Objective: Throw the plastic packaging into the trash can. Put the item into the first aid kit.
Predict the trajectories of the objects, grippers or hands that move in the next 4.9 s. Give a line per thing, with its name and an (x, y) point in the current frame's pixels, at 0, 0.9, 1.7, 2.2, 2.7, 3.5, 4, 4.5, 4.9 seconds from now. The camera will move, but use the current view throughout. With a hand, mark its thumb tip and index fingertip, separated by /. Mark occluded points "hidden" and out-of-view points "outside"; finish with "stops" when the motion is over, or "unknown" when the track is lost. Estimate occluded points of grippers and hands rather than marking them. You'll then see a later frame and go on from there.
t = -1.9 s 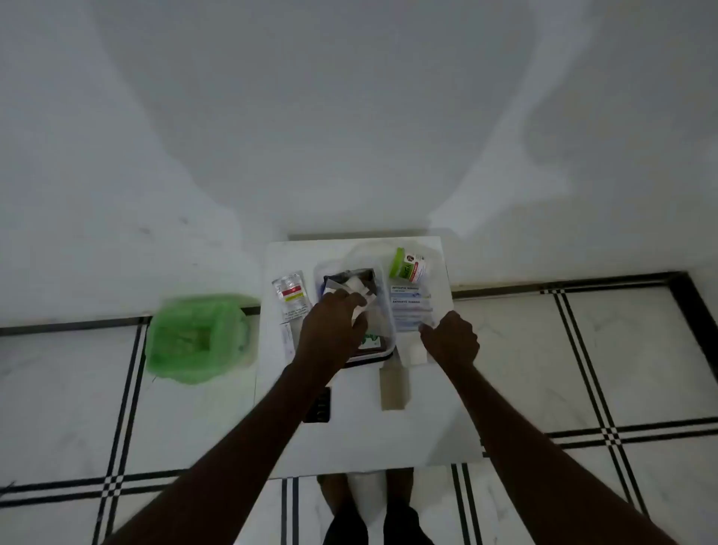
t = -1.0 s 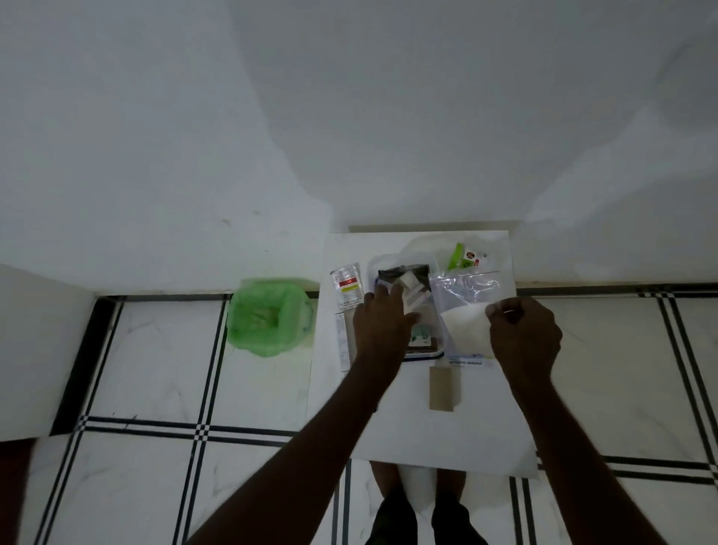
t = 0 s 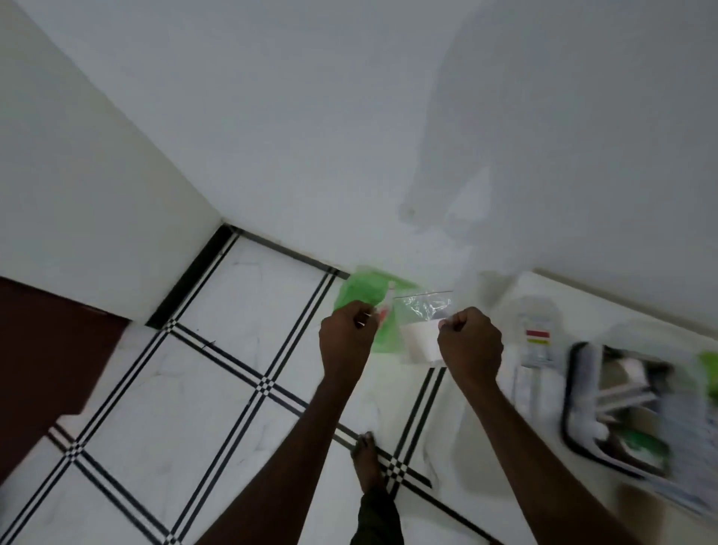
clear plastic zip bag with white label: (424, 325) (369, 308) stops
small plastic wrapper: (384, 306) (357, 288) hidden hidden hidden hidden hidden hidden hidden
tan bandage roll: (639, 511) (639, 511) (639, 511) (647, 510) (663, 426) (618, 410) (609, 406) (609, 407) (630, 411)
dark pill blister pack: (555, 484) (555, 484) (555, 484) (557, 487) (558, 490) (612, 432) (640, 411) (667, 391) (688, 376)
white jar with green lid: (709, 374) (709, 374) (709, 374) (709, 374) (709, 374) (709, 374) (709, 374) (709, 374) (688, 374)
left hand: (387, 305)/(376, 316) (357, 298)/(359, 294) (662, 425)/(670, 429) (540, 491)/(553, 466) (553, 494)/(543, 474) (580, 420)/(590, 412) (606, 361)/(609, 364) (616, 351)/(610, 367) (614, 353)/(620, 333)
right hand: (450, 323)/(451, 325) (377, 291)/(377, 299) outside (637, 519)/(671, 522) (659, 446)/(688, 418) (635, 432)/(629, 403) (620, 432)/(620, 407) (620, 450)/(623, 410) outside

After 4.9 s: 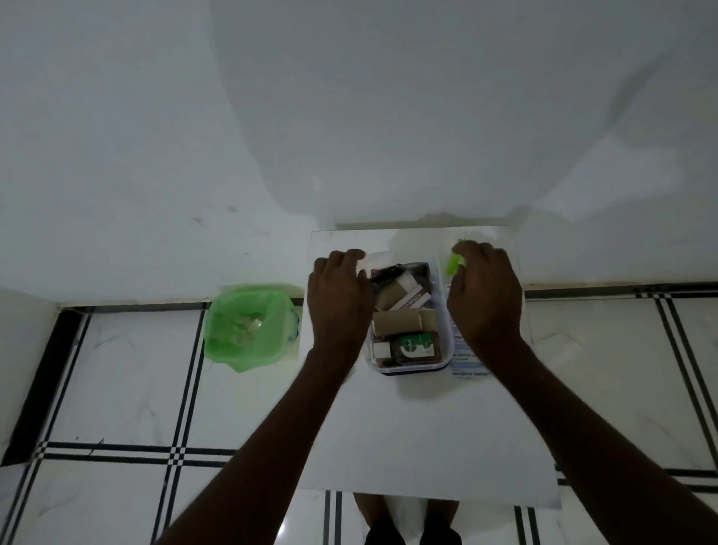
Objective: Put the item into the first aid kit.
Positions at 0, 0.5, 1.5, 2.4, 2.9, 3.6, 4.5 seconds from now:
white jar with green lid: (458, 264) (473, 228) (398, 284) stops
slim white carton: hidden hidden (323, 327) (438, 281) (437, 294) (438, 310) (438, 305)
left hand: (360, 277)/(361, 257) (363, 283)/(358, 261) (333, 336)/(318, 311) (379, 298)/(388, 275) stops
right hand: (463, 274)/(461, 251) (470, 254)/(484, 215) (395, 306)/(396, 255) (429, 294)/(445, 279) (426, 307)/(446, 269) (429, 343)/(436, 284) (429, 343)/(431, 262)

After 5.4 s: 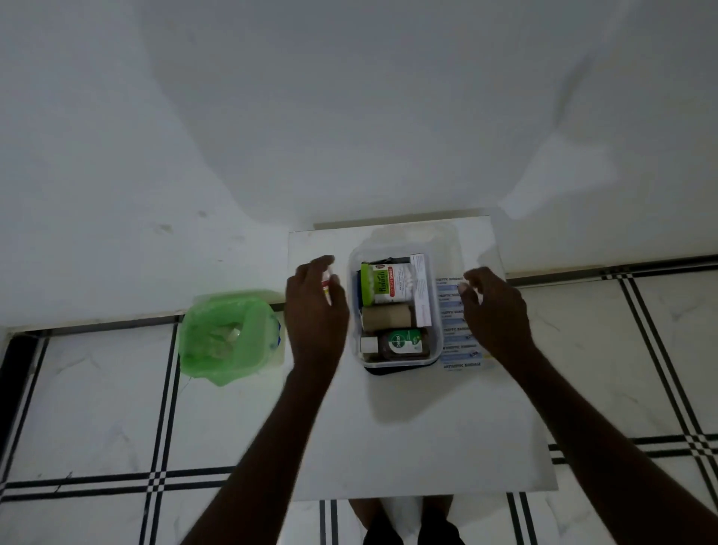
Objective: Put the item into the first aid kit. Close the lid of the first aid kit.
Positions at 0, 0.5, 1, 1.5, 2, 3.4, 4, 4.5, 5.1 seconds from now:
silver tablet strip with red and yellow label: (326, 284) (327, 289) (322, 276) (390, 315) hidden hidden hidden hidden hidden
sheet of antiseptic bandages: (458, 323) (459, 320) (464, 305) (447, 300) (383, 313) (372, 307) hidden hidden hidden
black first aid lid: (397, 370) (397, 370) (397, 370) (397, 370) (397, 370) (436, 269) (381, 303) stops
clear plastic first aid box: (396, 307) (396, 307) (396, 307) (396, 307) (396, 307) (381, 304) hidden hidden hidden
left hand: (329, 280)/(329, 261) (338, 312)/(313, 286) (326, 287)/(296, 278) (384, 327)/(372, 316) (332, 320)/(338, 308) (346, 305)/(343, 305) (348, 292)/(336, 285) (348, 290)/(340, 286) (341, 306)/(343, 328)
right hand: (457, 288)/(469, 275) (452, 323)/(494, 289) (477, 285)/(484, 282) (475, 271)/(475, 269) (400, 294)/(412, 280) (438, 298)/(451, 267) (399, 299)/(410, 283) (425, 301)/(427, 295) (426, 294)/(431, 323)

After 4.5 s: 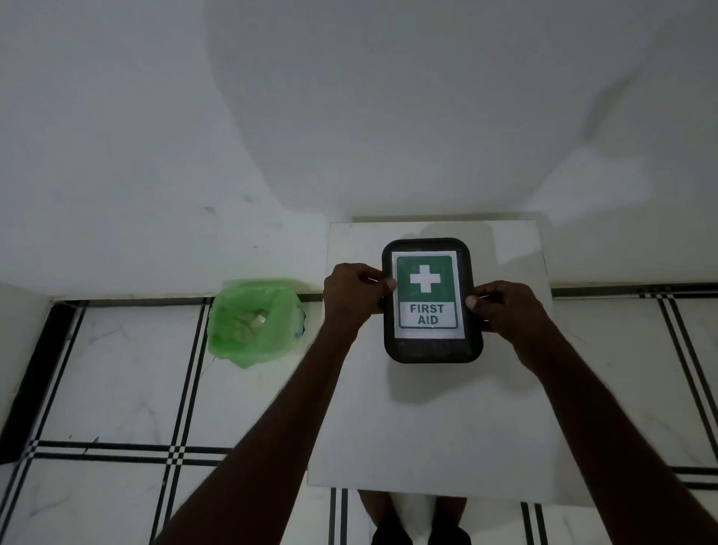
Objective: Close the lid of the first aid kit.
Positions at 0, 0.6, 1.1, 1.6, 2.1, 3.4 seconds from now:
black first aid lid: (431, 300) (429, 296) (427, 297) (429, 297) (429, 297) (442, 278)
left hand: (392, 283)/(383, 279) (385, 298)/(383, 320) (389, 299)/(375, 305) (378, 223)/(381, 244) (378, 230)/(389, 254) (412, 284)/(403, 271)
right hand: (469, 300)/(470, 295) (472, 293)/(472, 324) (468, 289)/(467, 323) (459, 218)/(456, 236) (463, 222)/(461, 256) (463, 282)/(459, 279)

